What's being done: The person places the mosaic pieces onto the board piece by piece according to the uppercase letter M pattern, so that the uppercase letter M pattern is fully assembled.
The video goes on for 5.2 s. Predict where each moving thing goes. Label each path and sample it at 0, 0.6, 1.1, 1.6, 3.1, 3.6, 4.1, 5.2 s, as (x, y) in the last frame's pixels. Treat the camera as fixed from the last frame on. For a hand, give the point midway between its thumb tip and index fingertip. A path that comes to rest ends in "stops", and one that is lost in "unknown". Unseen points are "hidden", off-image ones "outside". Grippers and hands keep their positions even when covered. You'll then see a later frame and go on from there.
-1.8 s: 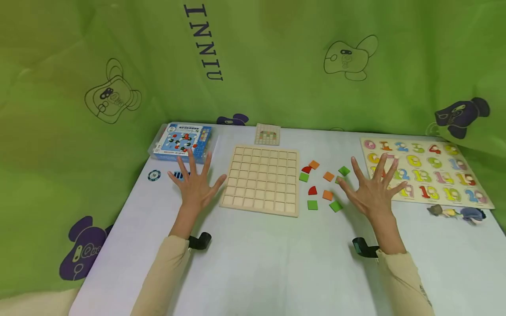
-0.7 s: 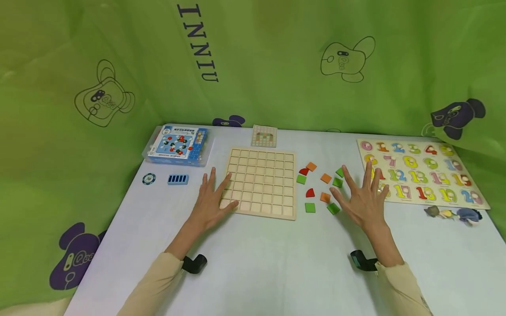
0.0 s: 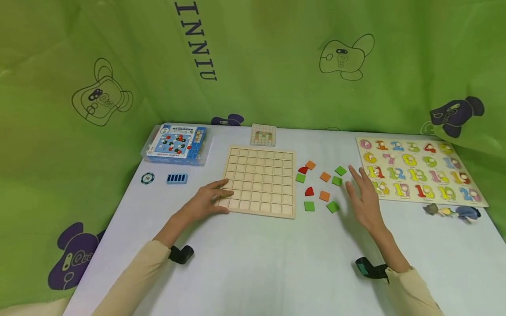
red quarter-circle mosaic tile: (309, 191) (309, 191) (309, 191) (309, 191) (307, 189) (308, 185) (305, 178) (282, 173)
right hand: (349, 175) (334, 183) (320, 179) (311, 190) (311, 190) (313, 185) (310, 178) (286, 171)

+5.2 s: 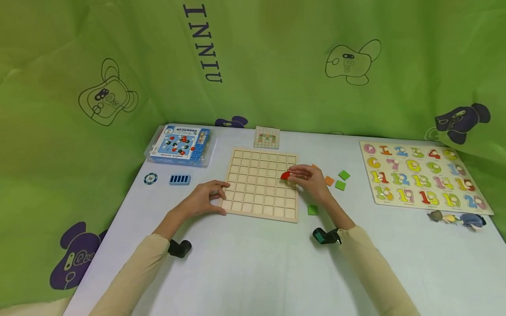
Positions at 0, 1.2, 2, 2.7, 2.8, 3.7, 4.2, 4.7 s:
red quarter-circle mosaic tile: (285, 176) (263, 172) (251, 169) (247, 169) stops
right hand: (289, 174) (266, 170) (252, 168) (248, 168) (248, 168) (248, 168) (268, 166) (301, 167)

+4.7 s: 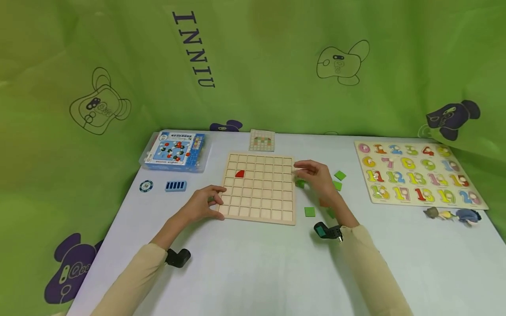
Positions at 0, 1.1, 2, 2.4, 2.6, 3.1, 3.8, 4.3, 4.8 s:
green square mosaic tile: (340, 176) (340, 176) (341, 174) (344, 174) (344, 174) (341, 171) (322, 171) (303, 172) (279, 174)
right hand: (296, 169) (345, 174) (347, 174) (350, 174) (350, 174) (347, 172) (329, 170) (308, 172) (284, 173)

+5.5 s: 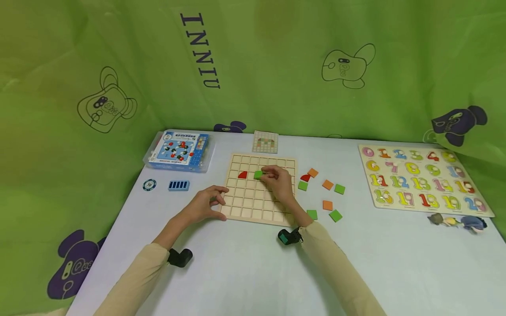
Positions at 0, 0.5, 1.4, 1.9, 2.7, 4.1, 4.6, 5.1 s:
right hand: (261, 174) (257, 175) (257, 175) (259, 173) (291, 173) (330, 202) stops

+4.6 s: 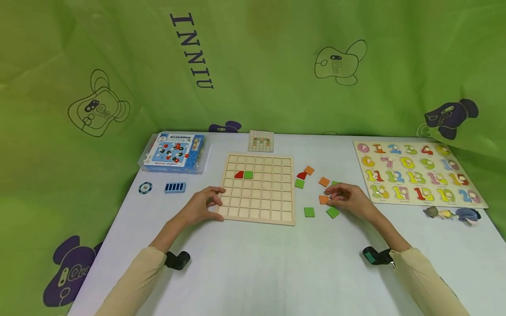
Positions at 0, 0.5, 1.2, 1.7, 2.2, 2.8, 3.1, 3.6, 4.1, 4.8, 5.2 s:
orange square mosaic tile: (323, 199) (324, 198) (324, 190) (316, 185) (306, 183) (295, 180) (288, 180) (278, 177) (267, 176) (261, 175) (258, 175)
right hand: (328, 198) (329, 198) (331, 191) (322, 186) (311, 183) (300, 181) (294, 180) (282, 178) (270, 176) (264, 174) (262, 175)

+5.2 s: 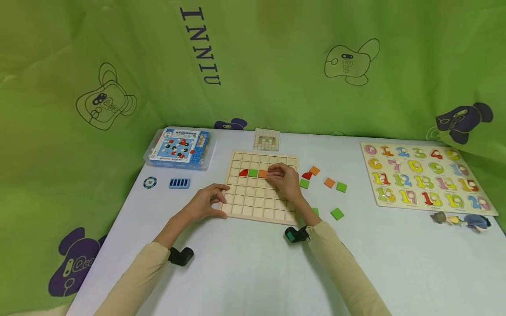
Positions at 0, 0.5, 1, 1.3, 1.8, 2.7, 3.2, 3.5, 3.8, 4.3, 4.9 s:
green square mosaic tile: (337, 214) (337, 214) (337, 214) (337, 214) (337, 214) (337, 213) (337, 204) (338, 201) (337, 199) (330, 191) (315, 184)
right hand: (267, 174) (270, 173) (295, 171) (319, 172) (343, 195) (342, 214) (345, 205) (345, 203) (344, 200) (338, 192) (321, 184)

